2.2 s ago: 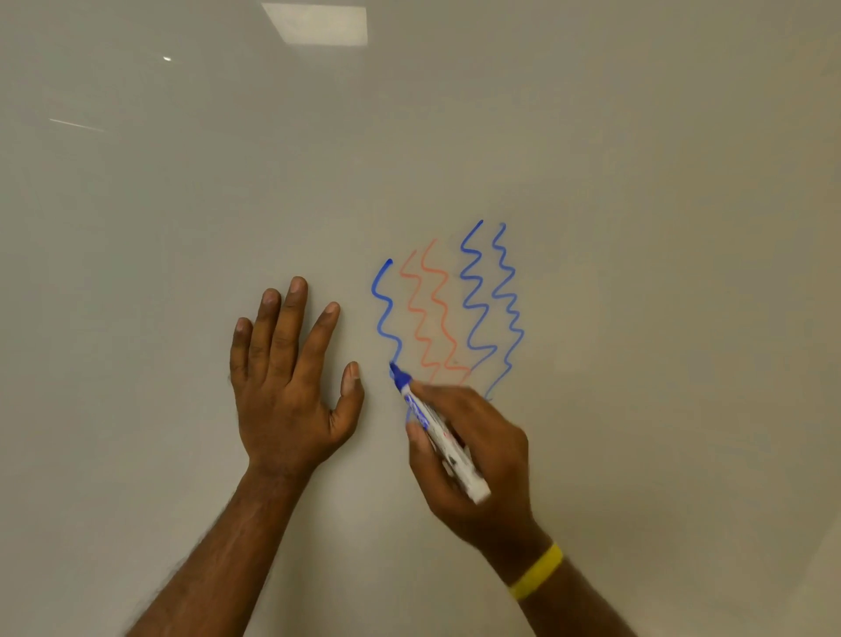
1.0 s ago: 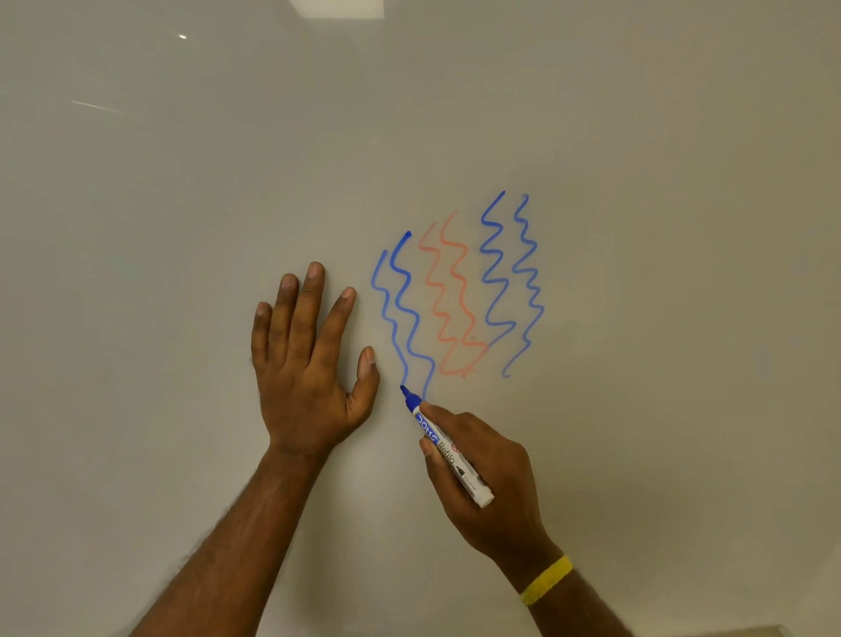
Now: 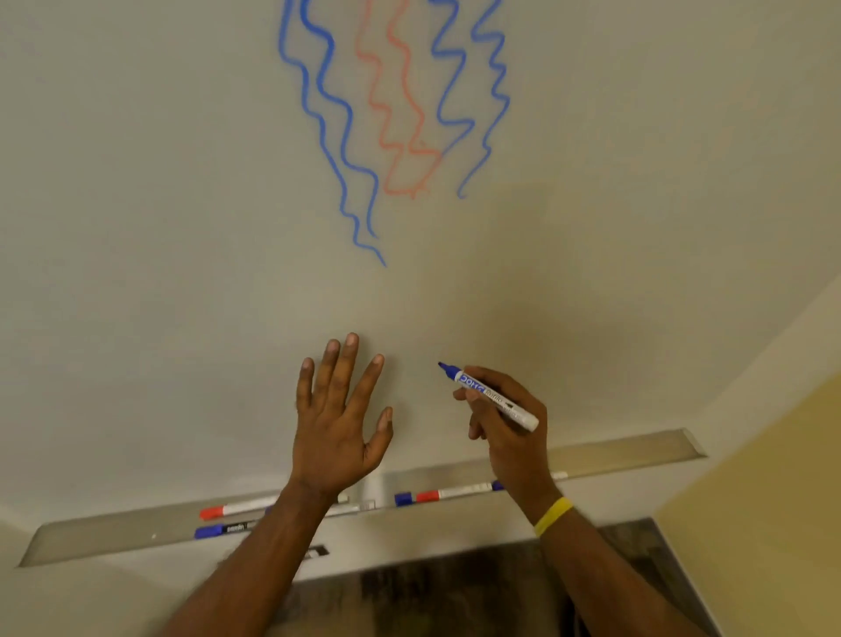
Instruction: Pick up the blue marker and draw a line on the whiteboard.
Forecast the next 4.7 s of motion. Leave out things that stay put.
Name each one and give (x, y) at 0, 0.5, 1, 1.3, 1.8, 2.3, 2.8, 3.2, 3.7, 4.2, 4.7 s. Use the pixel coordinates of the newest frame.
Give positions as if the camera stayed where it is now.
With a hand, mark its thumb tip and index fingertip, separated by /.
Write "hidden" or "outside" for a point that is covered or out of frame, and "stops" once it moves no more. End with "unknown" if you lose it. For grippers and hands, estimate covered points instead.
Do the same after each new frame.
blue marker with white barrel: (491, 397) (505, 456) (515, 463) (515, 464) (515, 469) (504, 476) (508, 491) (516, 518) (515, 498) (467, 477) (455, 471)
blue marker cap: (403, 499) (403, 499) (403, 499) (410, 499) (409, 482) (441, 483) (466, 499) (480, 521) (480, 504) (439, 481) (429, 476)
left hand: (389, 407)/(378, 354) (413, 505)/(407, 457) (408, 507)/(412, 492) (407, 500)/(413, 497) (406, 489)/(416, 478) (440, 492)/(446, 475) (459, 505)/(466, 488) (469, 522)/(477, 510) (467, 508)/(477, 496) (430, 484)/(435, 476) (415, 473)/(410, 465)
right hand: (474, 392)/(467, 377) (493, 450)/(483, 441) (503, 457)/(493, 448) (504, 458)/(495, 449) (495, 465)/(488, 459) (485, 469)/(476, 475) (494, 486)/(483, 495) (502, 507)/(490, 524) (498, 490)/(484, 510) (502, 473)/(502, 470) (485, 469)/(484, 464)

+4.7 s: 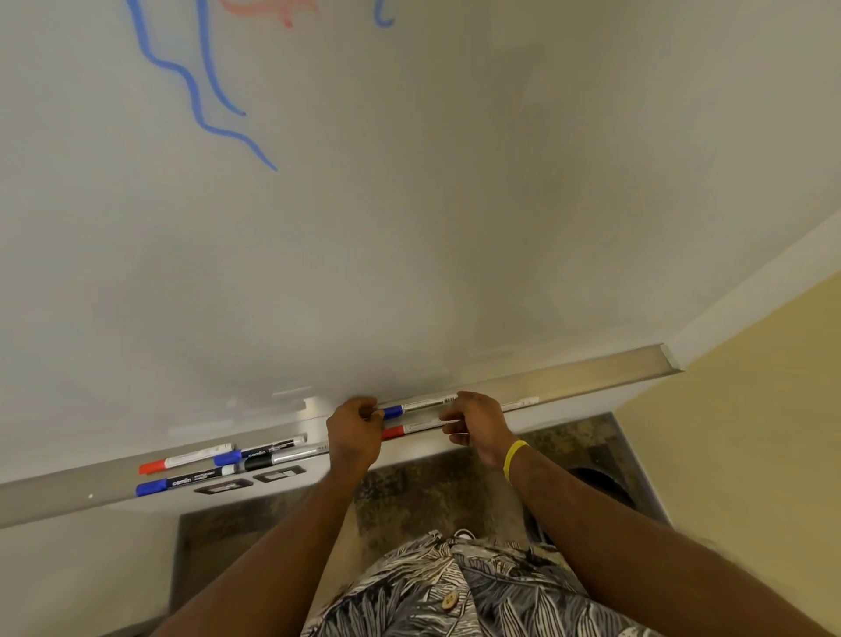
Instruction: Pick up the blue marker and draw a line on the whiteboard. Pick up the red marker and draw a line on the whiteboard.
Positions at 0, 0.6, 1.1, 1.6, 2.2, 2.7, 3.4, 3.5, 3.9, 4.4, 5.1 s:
red marker with white barrel: (185, 458) (185, 458) (185, 458) (185, 458) (185, 458) (185, 458) (147, 459) (148, 455) (242, 479) (354, 490) (412, 475)
red marker cap: (152, 466) (152, 466) (152, 466) (152, 466) (152, 466) (152, 466) (116, 467) (113, 463) (215, 476) (332, 484) (349, 452)
left hand: (376, 411)/(370, 402) (377, 420)/(376, 412) (352, 490)/(341, 451) (284, 529)/(241, 466) (180, 493)/(155, 456) (158, 496)/(149, 463) (97, 477)/(95, 467) (97, 469)/(111, 466) (206, 468)/(220, 477) (325, 469)/(336, 483) (354, 447)/(352, 443)
right hand: (452, 403)/(451, 396) (465, 419)/(466, 406) (430, 474)/(425, 460) (338, 531)/(331, 446) (242, 497)/(239, 440) (196, 464)/(188, 452) (173, 466)/(158, 457) (164, 461)/(149, 447) (240, 491)/(234, 465) (332, 483)/(334, 479) (394, 469)/(398, 476)

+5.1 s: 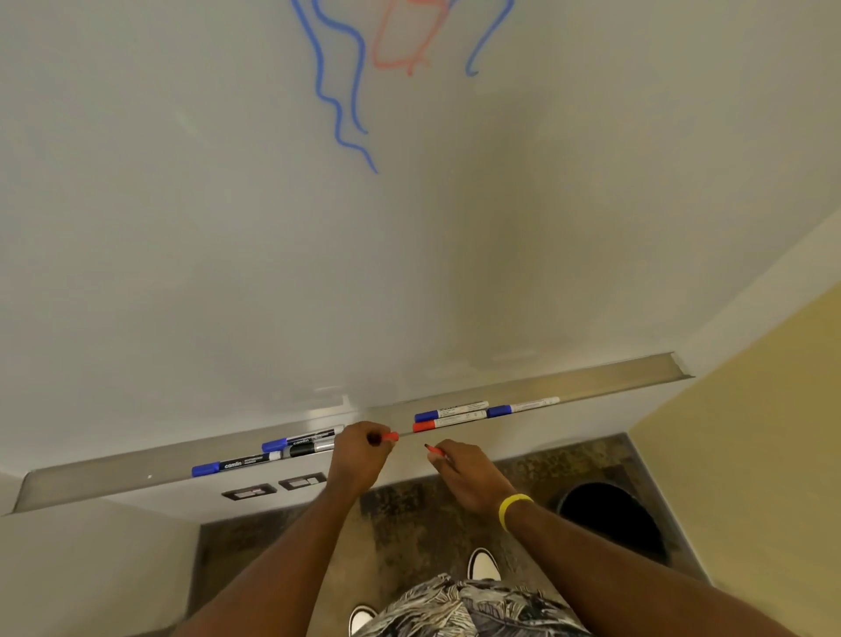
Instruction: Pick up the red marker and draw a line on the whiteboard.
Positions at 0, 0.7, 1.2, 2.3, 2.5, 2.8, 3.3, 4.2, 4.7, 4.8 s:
red marker with white barrel: (447, 460) (489, 459) (458, 424) (283, 37) (265, 14) (306, 132) (333, 169) (362, 220) (405, 278) (416, 288)
left hand: (393, 433)/(390, 431) (398, 429)/(396, 429) (373, 401)/(375, 386) (198, 50)/outside (197, 56)/outside (200, 67)/outside (200, 73)/outside (200, 91)/outside (249, 174)/(181, 81) (283, 225)/(220, 144)
right hand: (431, 452)/(433, 461) (473, 451)/(472, 443) (441, 417)/(434, 408) outside outside (258, 84)/(273, 65) (278, 124)/(293, 123) (321, 192)/(332, 184) (369, 257)/(377, 252) (382, 268)/(390, 262)

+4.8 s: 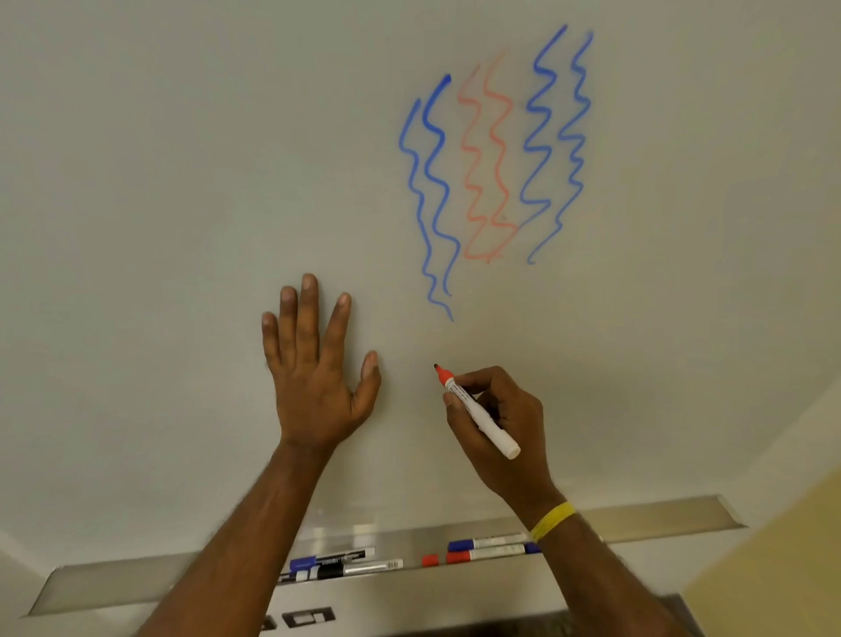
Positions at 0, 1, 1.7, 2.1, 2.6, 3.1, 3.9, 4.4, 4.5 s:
red marker with white barrel: (478, 414) (537, 577) (580, 584) (554, 552) (536, 550) (577, 543) (631, 549) (636, 621) outside
red marker cap: (430, 560) (430, 560) (440, 559) (472, 557) (489, 565) (535, 549) (588, 548) (620, 593) (653, 618)
left hand: (373, 353)/(344, 297) (432, 564)/(435, 537) (436, 562)/(443, 549) (470, 568)/(468, 533) (492, 575)/(494, 537) (529, 552)/(539, 535) (571, 549)/(581, 533) (615, 595)/(617, 572) (622, 606)/(620, 574)
right hand: (452, 395)/(459, 391) (510, 564)/(517, 566) (553, 568)/(557, 568) (531, 547)/(528, 549) (514, 546)/(507, 549) (558, 532)/(546, 545) (627, 532)/(620, 519) (630, 612)/(623, 600) (658, 635)/(652, 624)

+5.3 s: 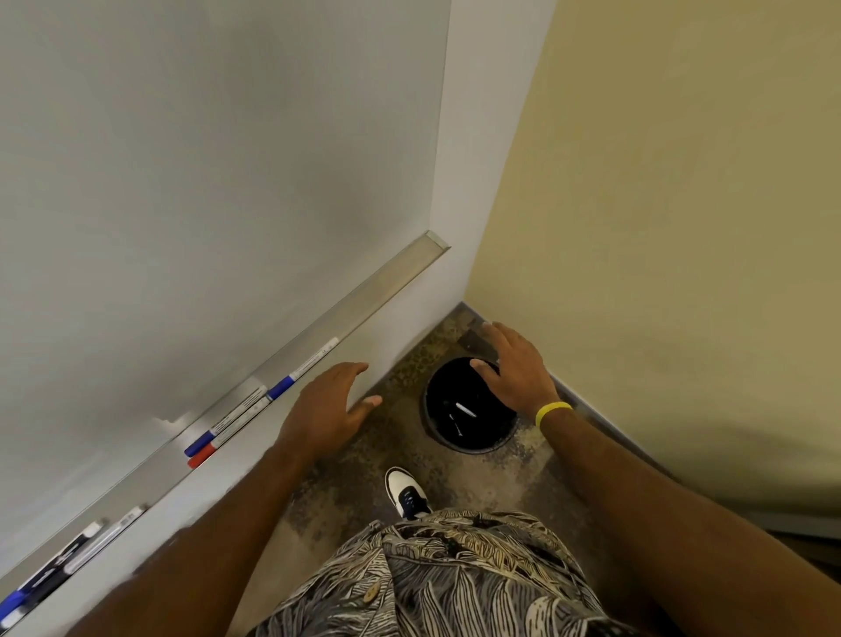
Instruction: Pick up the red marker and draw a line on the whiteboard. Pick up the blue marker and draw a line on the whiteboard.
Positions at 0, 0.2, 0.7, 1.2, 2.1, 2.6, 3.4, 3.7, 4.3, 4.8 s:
blue marker with black-and-white barrel: (50, 570) (50, 570) (50, 570) (50, 570) (50, 570) (33, 583) outside (95, 567) (196, 512) (235, 456)
blue marker cap: (12, 603) (12, 603) (12, 603) (12, 603) (12, 603) (3, 606) outside (59, 586) (153, 527) (159, 474)
left hand: (378, 397)/(365, 364) (374, 416)/(352, 373) (301, 466)/(268, 419) (206, 567)/(153, 520) outside outside outside (36, 592)/(62, 580) (135, 529)/(147, 519) (157, 482)/(159, 472)
right hand: (472, 359)/(485, 324) (455, 373)/(468, 330) (336, 428)/(337, 365) (248, 514)/(229, 446) (40, 587)/(59, 560) (17, 590)/(28, 572) outside (51, 604)/(66, 588) (157, 537)/(179, 524) (208, 470)/(216, 460)

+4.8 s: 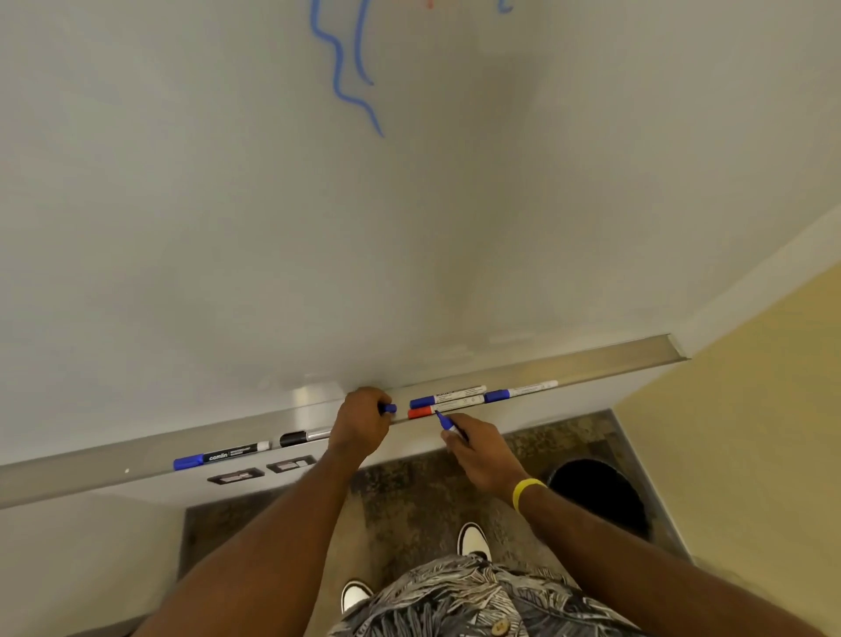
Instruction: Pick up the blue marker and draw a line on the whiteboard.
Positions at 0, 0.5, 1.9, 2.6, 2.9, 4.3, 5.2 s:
blue marker with black-and-white barrel: (455, 431) (473, 424) (548, 109) outside (320, 26) (362, 182) (489, 344)
left hand: (386, 413)/(388, 406) (390, 414)/(391, 410) outside outside outside (198, 30)/outside (387, 354)/(374, 294)
right hand: (442, 429)/(441, 424) (460, 422)/(459, 410) outside outside outside (321, 135)/(328, 119) (452, 330)/(458, 318)

